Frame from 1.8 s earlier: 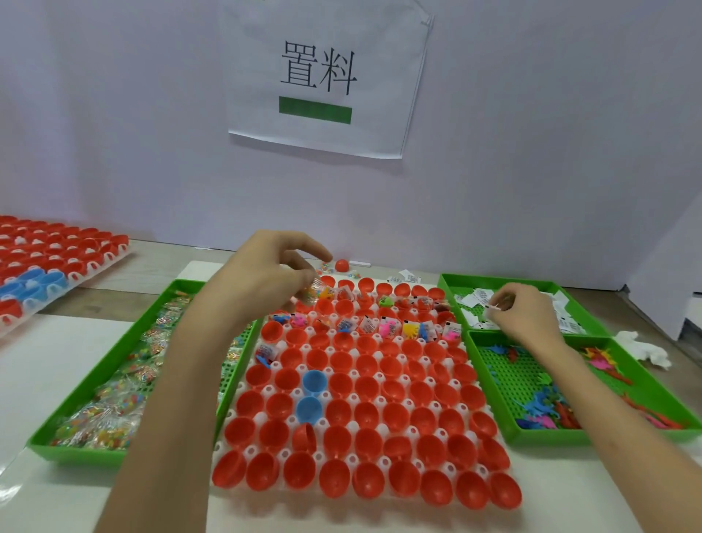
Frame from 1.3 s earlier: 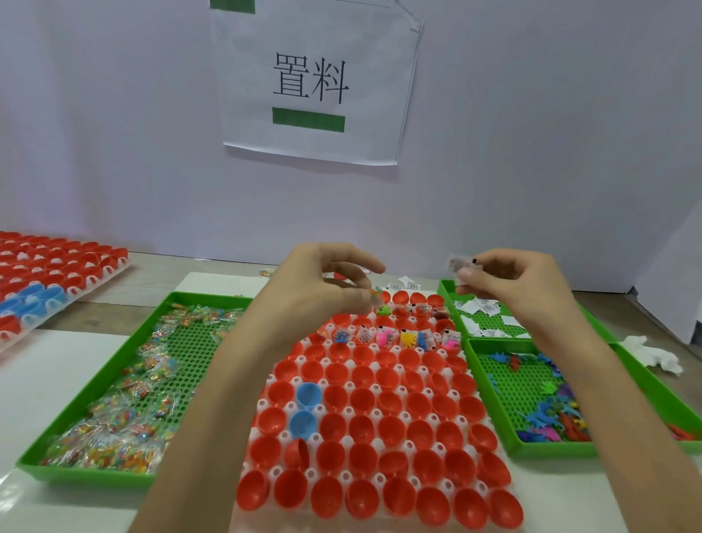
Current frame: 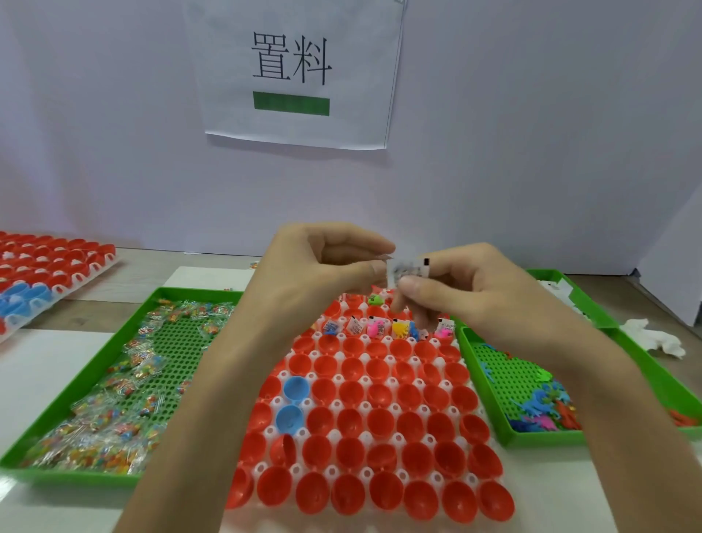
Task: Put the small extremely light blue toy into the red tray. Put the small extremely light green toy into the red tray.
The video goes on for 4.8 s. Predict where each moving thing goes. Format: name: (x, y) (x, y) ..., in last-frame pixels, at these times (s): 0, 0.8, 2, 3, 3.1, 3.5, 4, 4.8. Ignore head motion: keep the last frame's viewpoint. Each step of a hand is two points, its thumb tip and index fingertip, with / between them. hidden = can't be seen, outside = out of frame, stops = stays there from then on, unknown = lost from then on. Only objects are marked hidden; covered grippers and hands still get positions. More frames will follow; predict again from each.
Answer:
small light blue toy: hidden hidden (432, 266) (396, 251) (394, 245) (381, 252) (329, 308) (289, 376)
white paper slip: (408, 270) (307, 225) (397, 271) (400, 245) (399, 241) (375, 257) (325, 314) hidden
left hand: (385, 266)/(391, 249) (300, 227)/(308, 204) (392, 270)/(402, 253) (388, 263)/(403, 226) (384, 258)/(397, 227) (374, 257)/(378, 243) (293, 239)/(302, 229) (219, 315)/(216, 308)
right hand: (397, 278)/(394, 311) (528, 386)/(511, 353) (444, 272)/(435, 257) (400, 260)/(407, 216) (395, 253)/(398, 222) (385, 248)/(389, 236) (326, 302)/(327, 294) (245, 418)/(244, 416)

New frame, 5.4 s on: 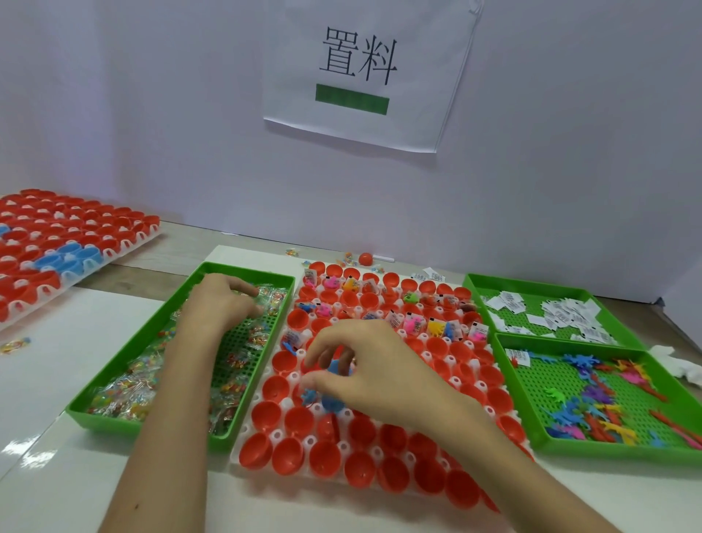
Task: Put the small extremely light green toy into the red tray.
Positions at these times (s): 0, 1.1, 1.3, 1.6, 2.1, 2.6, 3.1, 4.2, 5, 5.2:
small light green toy: (555, 395) (555, 395) (555, 395) (555, 395) (555, 395) (555, 395) hidden hidden (468, 284) (470, 280)
white paper slip: hidden hidden (551, 326) (564, 315) (540, 281) (522, 269) (459, 293) (445, 263) (478, 273) (480, 269)
clear candy packet: hidden hidden hidden (264, 288) (370, 284) (419, 286) hidden (442, 281) (476, 293) (475, 287)
left hand: (268, 314)/(265, 296) (262, 302)/(267, 303) (260, 293)/(268, 295) (263, 278)/(275, 272) (371, 258)/(388, 262) (428, 286)/(440, 273) (448, 276)/(472, 281) (436, 267)/(450, 263) (475, 283)/(491, 271) (470, 278)/(493, 268)
right hand: (300, 377)/(304, 370) (522, 321)/(513, 323) (523, 324)/(518, 323) (536, 321)/(537, 306) (535, 280)/(533, 288) (509, 271)/(505, 289) (447, 297)/(459, 312) (546, 396)/(539, 380) (481, 269)/(490, 265) (482, 263)/(494, 258)

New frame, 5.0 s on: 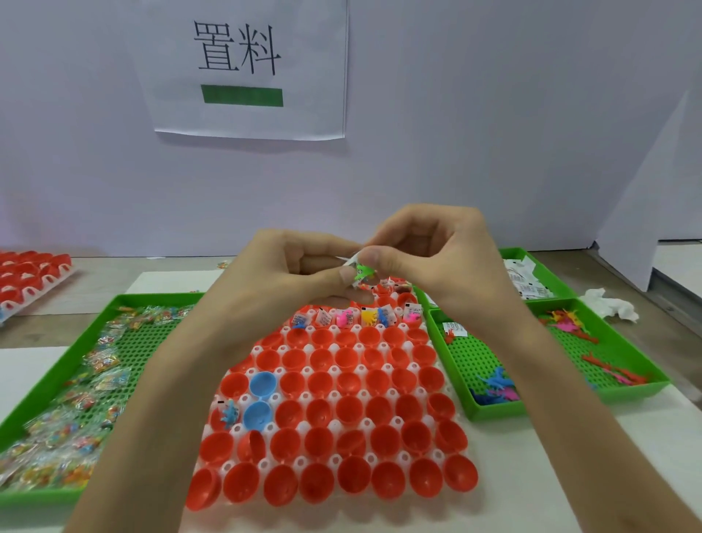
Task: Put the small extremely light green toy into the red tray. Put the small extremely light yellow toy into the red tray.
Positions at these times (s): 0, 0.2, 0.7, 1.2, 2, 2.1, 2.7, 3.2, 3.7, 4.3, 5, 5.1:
small light green toy: (363, 271) (362, 267) (343, 270) (337, 268) (329, 260) (329, 260) (309, 333) (291, 357) (292, 362) stops
white paper slip: (353, 262) (353, 258) (347, 260) (330, 260) (326, 257) (326, 257) (302, 335) (295, 348) (290, 359) stops
left hand: (357, 271)/(374, 256) (348, 268)/(374, 253) (336, 262)/(362, 255) (332, 265)/(358, 251) (331, 271)/(324, 264) (328, 274)/(323, 266) (173, 310)/(174, 299) (184, 326)/(185, 315) (179, 362)/(196, 331) (176, 343)/(197, 336) (150, 329)/(185, 317) (138, 325)/(181, 308)
right hand: (359, 256)/(369, 250) (356, 250)/(369, 242) (339, 253)/(351, 242) (335, 251)/(340, 248) (326, 262)/(336, 255) (328, 261)/(333, 258) (301, 338)/(303, 332) (286, 361)/(284, 356) (302, 329)/(300, 320) (472, 291)/(482, 287) (484, 288)/(489, 286) (483, 288)/(486, 292)

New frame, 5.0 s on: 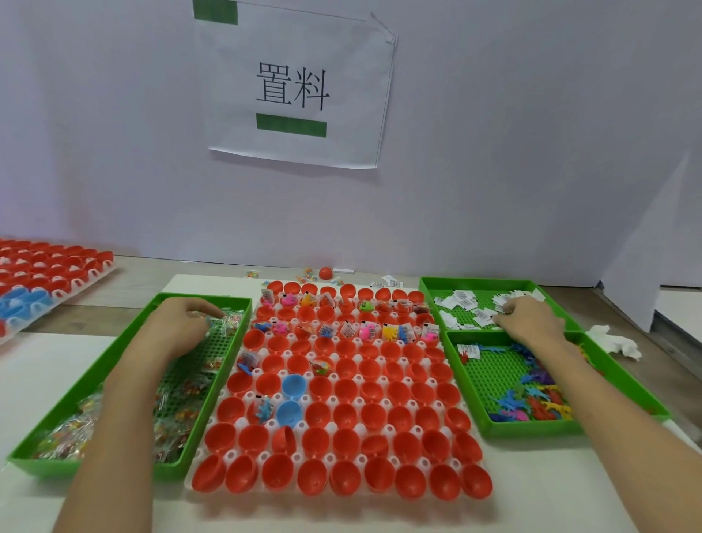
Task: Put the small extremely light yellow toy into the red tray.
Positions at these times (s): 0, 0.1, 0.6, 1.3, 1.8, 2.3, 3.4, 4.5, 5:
small red toy: (464, 357) (464, 357) (464, 357) (464, 357) (464, 357) (464, 357) (464, 357) (464, 357) (448, 332)
white paper slip: hidden (499, 315) (502, 309) (469, 275) (478, 275) (499, 294) (417, 265) (381, 261) (387, 270)
clear candy packet: hidden hidden (267, 279) (338, 273) (360, 284) (363, 291) (381, 285) (385, 271) hidden
left hand: (191, 326)/(222, 318) (182, 322)/(221, 310) (267, 277)/(285, 260) (338, 276)/(345, 249) (363, 282)/(365, 265) (366, 287)/(371, 276) (374, 288)/(383, 265) (373, 259)/(378, 250) (380, 269)/(385, 262)
right hand: (496, 315)/(501, 314) (495, 316)/(497, 320) (502, 319)/(494, 310) (467, 268)/(467, 277) (469, 273)/(478, 280) (481, 289)/(504, 314) (411, 269)/(415, 218) (464, 289)/(465, 294) (455, 361)/(457, 358)

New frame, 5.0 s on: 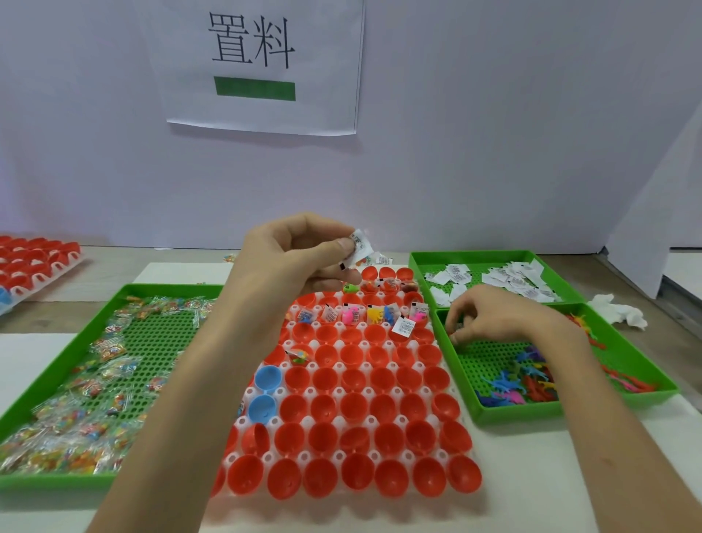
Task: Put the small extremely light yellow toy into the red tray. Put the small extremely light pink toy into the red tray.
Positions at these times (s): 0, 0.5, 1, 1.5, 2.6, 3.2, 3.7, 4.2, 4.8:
small red toy: (433, 313) (396, 272) (357, 259) (356, 237) (376, 339) hidden hidden (376, 356) (376, 356)
white paper slip: (356, 248) (364, 262) (349, 258) (348, 234) (374, 336) (372, 357) (371, 358) (379, 354) (379, 354)
left hand: (349, 247)/(354, 238) (360, 253)/(362, 248) (351, 254)/(360, 246) (345, 231)/(359, 220) (296, 223)/(309, 219) (291, 217)/(300, 215) (273, 219)/(281, 217) (195, 322)/(200, 312) (177, 365)/(197, 342)
right hand: (445, 341)/(447, 339) (395, 272)/(393, 268) (353, 253)/(366, 240) (361, 217)/(367, 224) (370, 340)/(373, 334) (370, 364)/(367, 349) (369, 357)/(367, 354) (394, 293)/(390, 296) (452, 292)/(466, 319)

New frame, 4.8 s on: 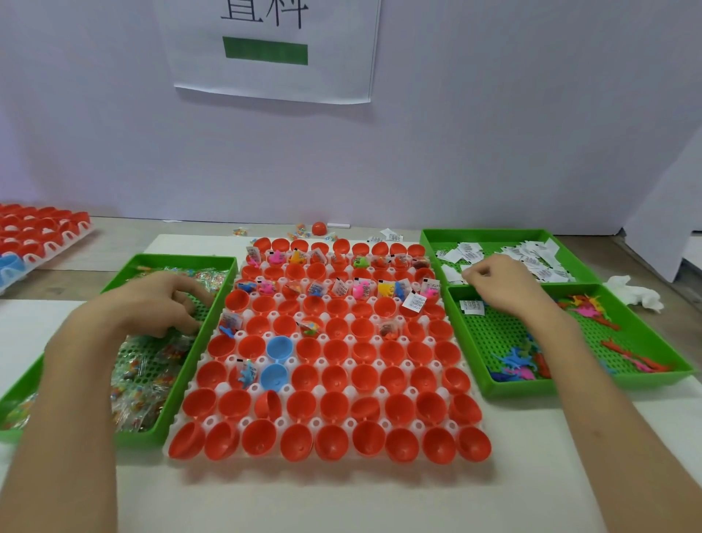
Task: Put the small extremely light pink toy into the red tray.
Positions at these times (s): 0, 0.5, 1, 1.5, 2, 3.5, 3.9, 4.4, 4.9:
white paper slip: (465, 271) (466, 269) (457, 230) (393, 198) (343, 231) (354, 227) (358, 226) stops
clear candy packet: hidden hidden (230, 232) (367, 219) (339, 210) hidden hidden (352, 241) hidden
left hand: (189, 333)/(209, 312) (198, 310)/(205, 306) (236, 239)/(239, 230) (350, 192)/(376, 200) (338, 220)/(354, 194) (352, 228)/(366, 209) (357, 228)/(374, 213) (365, 220)/(376, 214) (360, 223)/(366, 208)
right hand: (464, 270)/(478, 297) (468, 273)/(457, 263) (463, 226)/(462, 212) (398, 201)/(408, 188) (394, 215)/(384, 190) (504, 318)/(505, 309) (509, 315)/(504, 309) (508, 317)/(506, 313) (506, 318)/(511, 312)

